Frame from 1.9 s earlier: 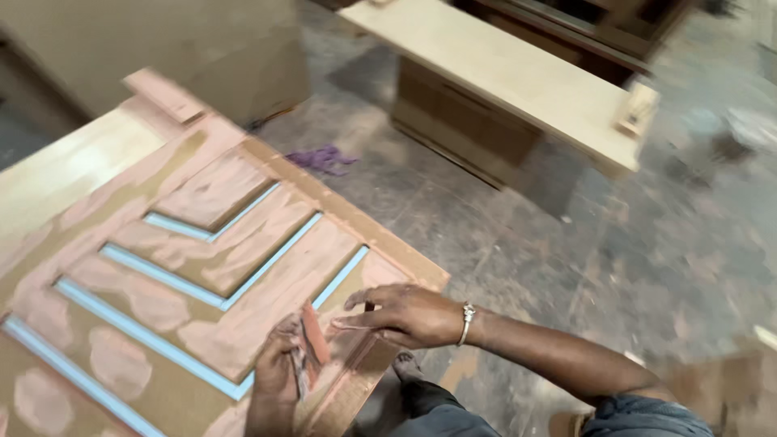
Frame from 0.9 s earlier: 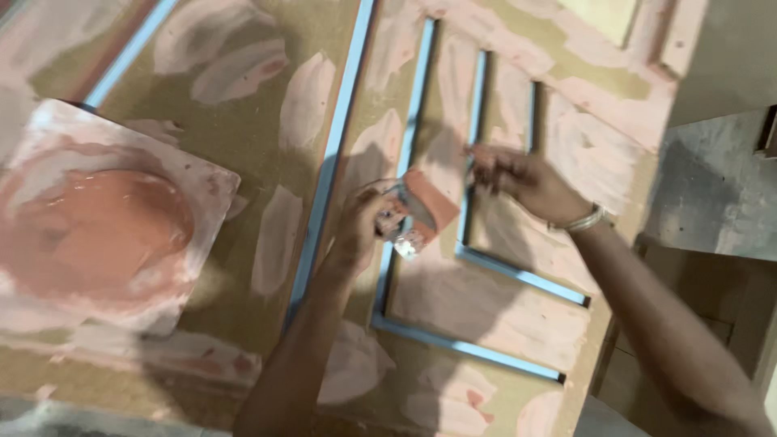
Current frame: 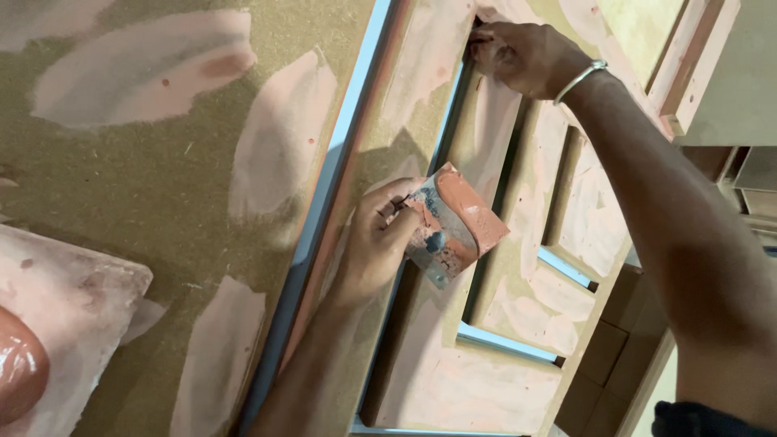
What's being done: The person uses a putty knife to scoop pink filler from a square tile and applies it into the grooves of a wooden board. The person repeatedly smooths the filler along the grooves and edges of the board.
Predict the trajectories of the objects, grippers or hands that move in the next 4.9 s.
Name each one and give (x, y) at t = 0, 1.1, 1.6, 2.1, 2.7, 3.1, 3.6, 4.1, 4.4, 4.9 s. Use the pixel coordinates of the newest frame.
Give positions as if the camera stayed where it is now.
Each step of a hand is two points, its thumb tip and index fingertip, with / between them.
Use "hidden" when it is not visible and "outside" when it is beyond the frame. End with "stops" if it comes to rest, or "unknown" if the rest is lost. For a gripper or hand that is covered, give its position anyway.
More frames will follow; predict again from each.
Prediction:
metal putty knife with pink filler: (453, 226) (450, 217) (432, 205) (397, 178) (417, 325) (431, 327) (390, 328) (365, 347) (324, 368) (327, 387)
left hand: (415, 209)/(425, 186) (415, 206)/(429, 182) (386, 193)/(408, 170) (348, 176)/(367, 144) (394, 289)/(423, 276) (418, 292)/(438, 278) (347, 310)/(367, 295) (317, 332)/(340, 318) (277, 359)/(300, 334) (283, 380)/(307, 356)
right hand: (508, 62)/(487, 28) (498, 64)/(489, 16) (496, 147)/(473, 93) (491, 125)/(478, 71) (482, 345)/(460, 289) (500, 396)/(455, 353) (434, 215)/(440, 153) (468, 206)/(451, 152) (438, 326)/(405, 277) (467, 299)/(423, 271)

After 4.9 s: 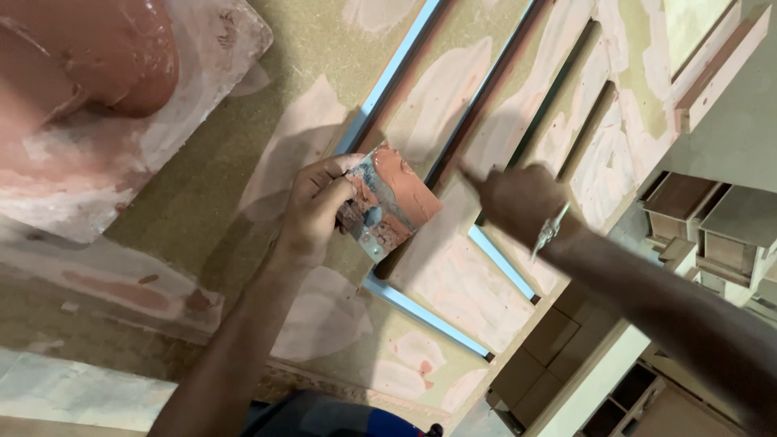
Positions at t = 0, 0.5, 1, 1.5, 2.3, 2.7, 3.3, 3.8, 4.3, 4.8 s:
metal putty knife with pink filler: (387, 200) (376, 239) (397, 277) (340, 288) (327, 290) (341, 298) outside (448, 431) (364, 227) (457, 120)
left hand: (352, 184)/(376, 170) (350, 211)/(371, 201) (377, 249)/(395, 238) (307, 268)/(327, 254) (290, 272)/(314, 258) (309, 281)/(326, 274) outside (459, 400)/(470, 391) (393, 162)/(398, 164) (463, 59)/(468, 63)
right hand: (497, 192)/(465, 157) (442, 266)/(420, 222) (474, 335)/(444, 312) (467, 256)/(433, 221) (419, 284)/(403, 240) (428, 335)/(403, 290) outside outside (560, 345)/(598, 306) (514, 117)/(516, 89)

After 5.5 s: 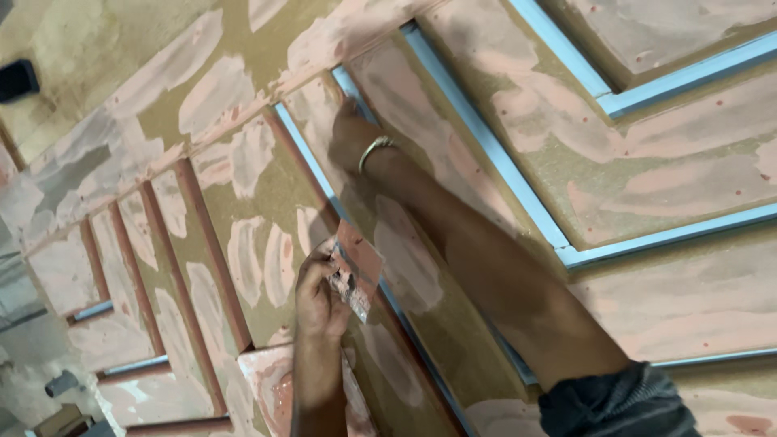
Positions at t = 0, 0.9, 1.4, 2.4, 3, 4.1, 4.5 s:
metal putty knife with pink filler: (356, 269) (351, 284) (350, 291) (437, 350) (364, 299) (402, 360) (475, 410)
left hand: (330, 266)/(341, 238) (328, 279)/(341, 249) (327, 287)/(338, 259) (408, 332)/(422, 310) (345, 298)/(357, 269) (378, 358)/(389, 330) (452, 390)/(468, 365)
right hand: (338, 140)/(354, 91) (316, 99)/(331, 68) (331, 132)/(335, 120) (533, 355)/(482, 314) (418, 242)/(416, 192) (489, 373)/(480, 299) outside/(534, 399)

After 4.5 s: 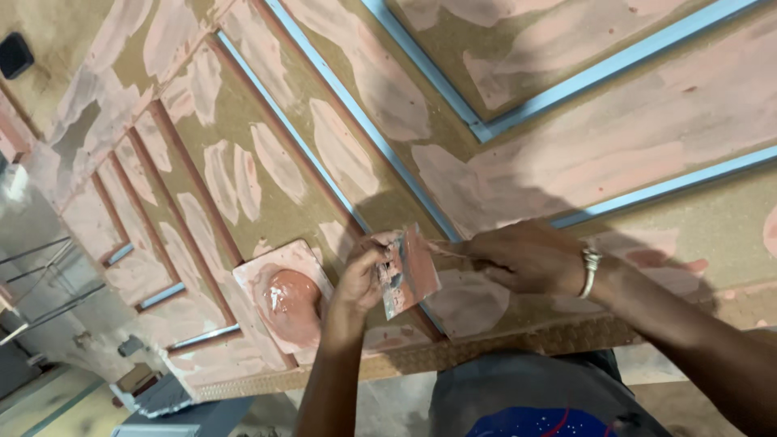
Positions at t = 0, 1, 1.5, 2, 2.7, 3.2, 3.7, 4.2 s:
metal putty knife with pink filler: (407, 272) (336, 239) (325, 251) (391, 289) (421, 297) (381, 284) (373, 274) (391, 287)
left hand: (386, 257)/(400, 237) (318, 237)/(327, 212) (310, 250)/(318, 224) (369, 276)/(379, 256) (401, 281)/(409, 267) (361, 277)/(371, 257) (354, 271)/(364, 254) (372, 278)/(385, 259)
right hand: (475, 267)/(431, 239) (389, 192)/(387, 150) (355, 199)/(368, 141) (460, 290)/(441, 232) (487, 323)/(449, 303) (435, 259)/(442, 212) (422, 256)/(440, 202) (454, 327)/(468, 267)

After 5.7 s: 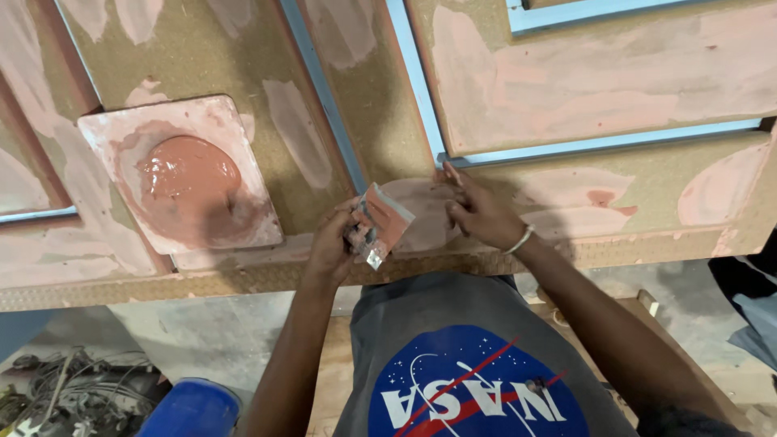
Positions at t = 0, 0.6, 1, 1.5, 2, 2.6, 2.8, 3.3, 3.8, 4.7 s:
metal putty knife with pink filler: (379, 226) (380, 229) (407, 291) (436, 339) (423, 409) (302, 331) (259, 288) (209, 232) (187, 234) (193, 242)
left hand: (354, 214)/(369, 202) (354, 219)/(368, 207) (395, 270)/(421, 260) (421, 319)/(440, 316) (407, 395)/(419, 394) (286, 342)/(290, 325) (275, 300)/(283, 286) (217, 254)/(222, 232) (194, 248)/(211, 227) (188, 253)/(210, 230)
right hand: (452, 210)/(446, 165) (443, 212)/(441, 163) (457, 307)/(425, 261) (477, 426)/(435, 410) outside (345, 414)/(308, 393) (257, 320)/(257, 303) (229, 244)/(213, 231) (203, 254)/(184, 230) (210, 262)/(189, 237)

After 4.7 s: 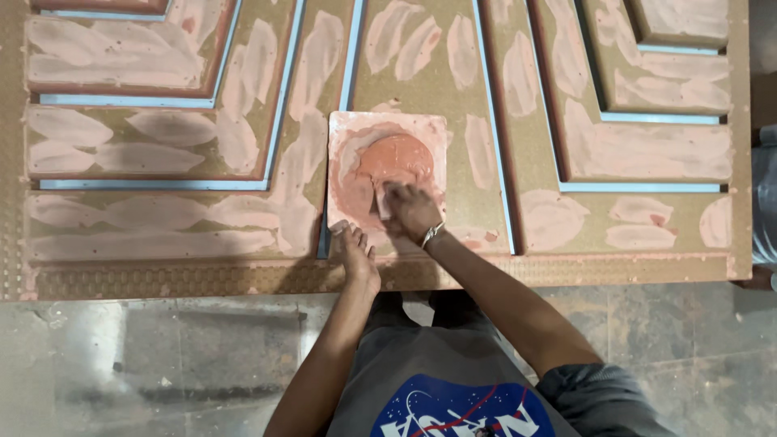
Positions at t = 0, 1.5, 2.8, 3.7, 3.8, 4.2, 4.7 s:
metal putty knife with pink filler: (385, 202) (772, 266) (675, 133) (601, 62) (600, 60) (594, 52) (595, 55)
left hand: (346, 229)/(349, 225) (732, 266)/(744, 262) (650, 129)/(659, 127) (576, 63)/(583, 52) (576, 61)/(581, 48) (571, 54)/(582, 41) (571, 54)/(579, 42)
right hand: (388, 223)/(386, 195) outside (757, 114)/(733, 103) outside outside (612, 13)/(593, 12) outside

